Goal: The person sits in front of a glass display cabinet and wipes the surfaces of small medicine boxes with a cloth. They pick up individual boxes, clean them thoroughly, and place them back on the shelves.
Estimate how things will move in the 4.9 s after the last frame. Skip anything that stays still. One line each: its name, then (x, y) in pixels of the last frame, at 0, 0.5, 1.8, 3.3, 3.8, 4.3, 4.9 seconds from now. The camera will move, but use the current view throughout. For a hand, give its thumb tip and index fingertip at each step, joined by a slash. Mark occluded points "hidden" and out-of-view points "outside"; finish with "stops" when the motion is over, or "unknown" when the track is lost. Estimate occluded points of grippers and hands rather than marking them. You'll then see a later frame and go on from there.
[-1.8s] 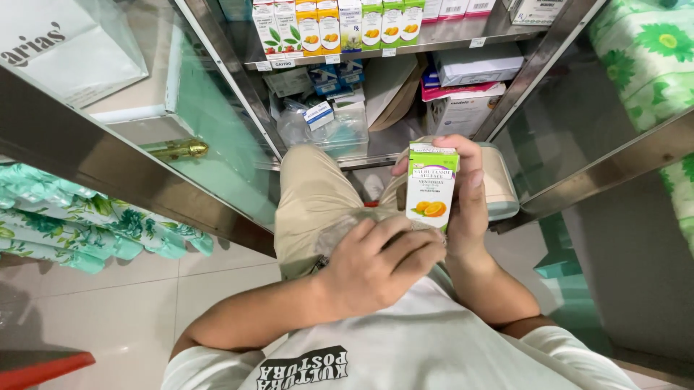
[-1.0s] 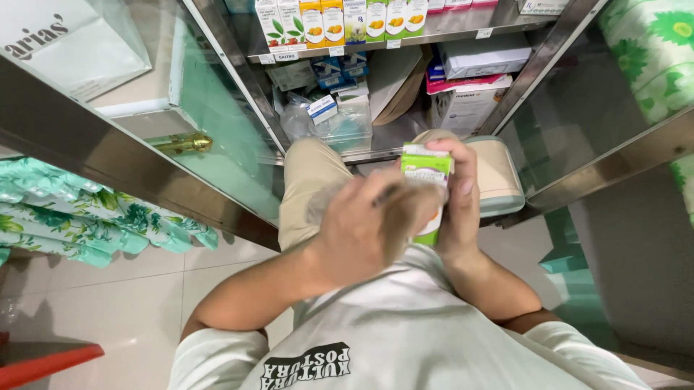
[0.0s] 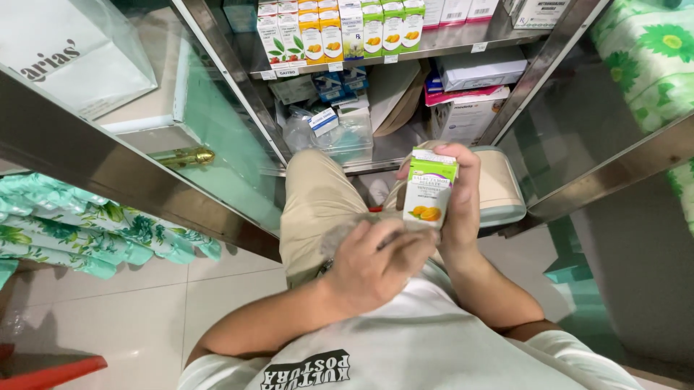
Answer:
green and white medicine box with orange fruit picture: (429, 192) (428, 195) (426, 189) (425, 210) (417, 195) (427, 189) (422, 192)
grey wiping cloth: (338, 236) (332, 233) (340, 228) (331, 190) (331, 206) (347, 229) (346, 223)
left hand: (423, 252)/(432, 237) (420, 251)/(429, 238) (433, 235)/(437, 230) (436, 177)/(427, 181) (421, 203)/(422, 208) (433, 238)/(435, 241) (435, 236)/(439, 231)
right hand: (474, 187)/(447, 146) (456, 155)/(395, 154) (462, 163)/(434, 149) (450, 175)/(433, 163) (447, 159)/(426, 154) (454, 161)/(432, 154) (453, 168)/(435, 153)

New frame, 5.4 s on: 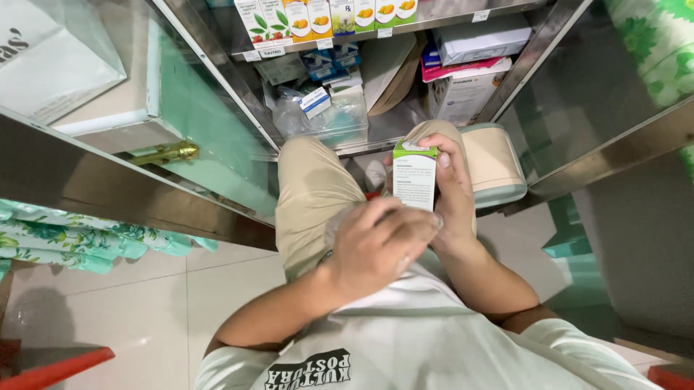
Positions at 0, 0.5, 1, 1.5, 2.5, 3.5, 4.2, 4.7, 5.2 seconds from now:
green and white medicine box with orange fruit picture: (414, 183) (415, 187) (412, 196) (425, 184) (410, 204) (421, 196) (407, 212) (403, 212) (406, 163)
grey wiping cloth: (337, 225) (341, 237) (328, 211) (337, 230) (316, 200) (327, 196) (315, 199) (313, 196) (356, 211)
left hand: (426, 232)/(430, 231) (429, 240)/(435, 244) (416, 203)/(416, 204) (433, 250)/(432, 257) (410, 187)/(417, 191) (428, 193)/(423, 193) (406, 190)/(407, 192) (396, 188)/(399, 189) (389, 207)/(375, 170)
right hand: (443, 158)/(425, 143) (442, 159)/(426, 142) (438, 166)/(419, 149) (443, 155)/(390, 146) (435, 175)/(401, 186) (443, 168)/(402, 157) (431, 187)/(399, 195) (420, 180)/(394, 194) (418, 193)/(426, 140)

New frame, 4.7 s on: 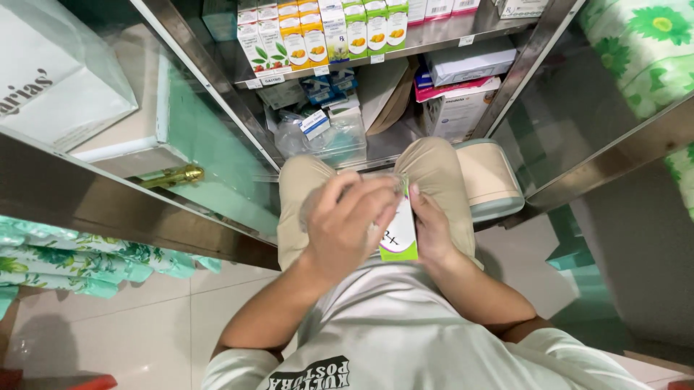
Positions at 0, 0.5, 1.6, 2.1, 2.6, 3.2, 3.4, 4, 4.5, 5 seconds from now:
green and white medicine box with orange fruit picture: (399, 220) (400, 173) (405, 47) (401, 41) (398, 42) (394, 41) (392, 40) (403, 33) stops
grey wiping cloth: (310, 207) (353, 220) (388, 79) (384, 72) (384, 71) (382, 75) (381, 76) (379, 76) (335, 84) (278, 101)
left hand: (390, 197)/(392, 198) (385, 216)/(370, 180) (402, 71)/(392, 45) (393, 67)/(388, 45) (390, 66)/(385, 45) (388, 69)/(384, 47) (387, 68)/(384, 48) (388, 70)/(384, 53) (344, 78)/(338, 60) (286, 89)/(273, 75)
right hand: (415, 188)/(391, 202) (413, 201)/(419, 150) (409, 72)/(412, 54) (404, 65)/(408, 46) (401, 66)/(407, 47) (395, 56)/(403, 37) (393, 54)/(400, 35) (393, 67)/(406, 41) (385, 86)/(395, 56) (339, 90)/(344, 60)

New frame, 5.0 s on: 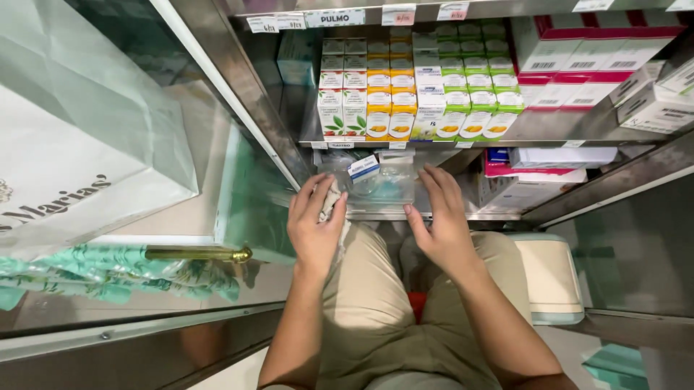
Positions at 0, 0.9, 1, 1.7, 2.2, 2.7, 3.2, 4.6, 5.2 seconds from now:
grey wiping cloth: (331, 208) (415, 19) (417, 10) (440, 193) (417, 323) outside outside outside outside
white medicine box with green leaf picture: outside outside outside (477, 130) (469, 322) outside outside outside outside
left hand: (343, 192)/(333, 178) outside outside (450, 164)/(462, 139) (383, 284)/(402, 258) outside/(433, 388) outside outside outside
right hand: (405, 205)/(420, 172) outside outside (484, 147)/(508, 82) (492, 298)/(469, 260) outside/(496, 356) outside/(490, 367) outside/(517, 375) outside

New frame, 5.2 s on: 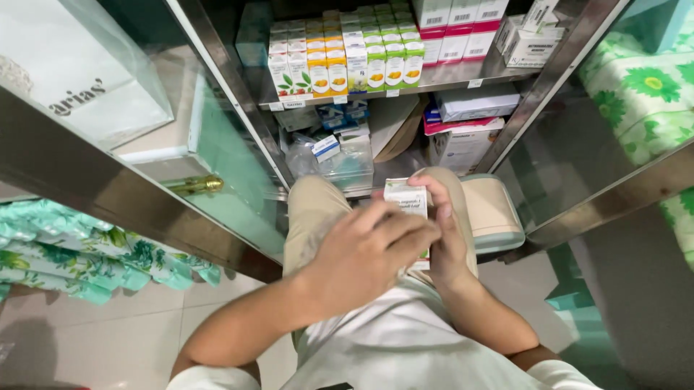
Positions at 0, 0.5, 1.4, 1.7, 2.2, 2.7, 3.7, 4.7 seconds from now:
grey wiping cloth: (322, 238) (324, 225) (347, 271) (324, 230) (323, 236) (339, 261) (339, 217) (464, 208)
white medicine box with green leaf picture: (408, 220) (416, 223) (418, 224) (412, 236) (406, 230) (408, 220) (419, 221) (498, 238)
left hand: (413, 246)/(436, 235) (421, 227)/(435, 213) (425, 278)/(441, 268) (413, 218)/(426, 208) (405, 228)/(421, 218) (412, 271)/(430, 264) (424, 216)/(438, 203) (531, 244)/(548, 238)
right hand: (446, 207)/(411, 186) (460, 202)/(420, 185) (463, 207)/(432, 184) (450, 212)/(420, 193) (450, 204)/(421, 189) (426, 210)/(418, 182) (444, 189)/(407, 188) (529, 226)/(511, 208)

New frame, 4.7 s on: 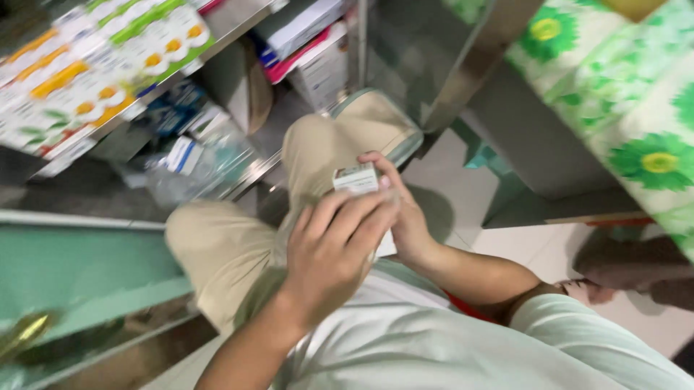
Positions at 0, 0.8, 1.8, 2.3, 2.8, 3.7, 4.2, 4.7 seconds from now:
grey wiping cloth: (295, 225) (202, 354) (200, 371) outside (161, 373) outside (115, 383) (151, 332)
white medicine box with green leaf picture: (364, 206) (268, 264) (271, 264) (270, 278) (292, 273) (263, 251) (283, 255) (269, 253)
left hand: (383, 220)/(396, 201) (294, 325)/(289, 317) (295, 321)/(295, 300) (255, 362)/(262, 326) (266, 303)/(260, 298) (274, 375)/(293, 342) (221, 300)/(228, 278) (230, 281)/(234, 262)
right hand: (382, 178)/(361, 162) (268, 239)/(252, 214) (270, 246)/(251, 211) (275, 260)/(254, 223) (293, 264)/(275, 218) (270, 247)/(245, 197) (282, 215)/(247, 240) (274, 212)/(256, 246)

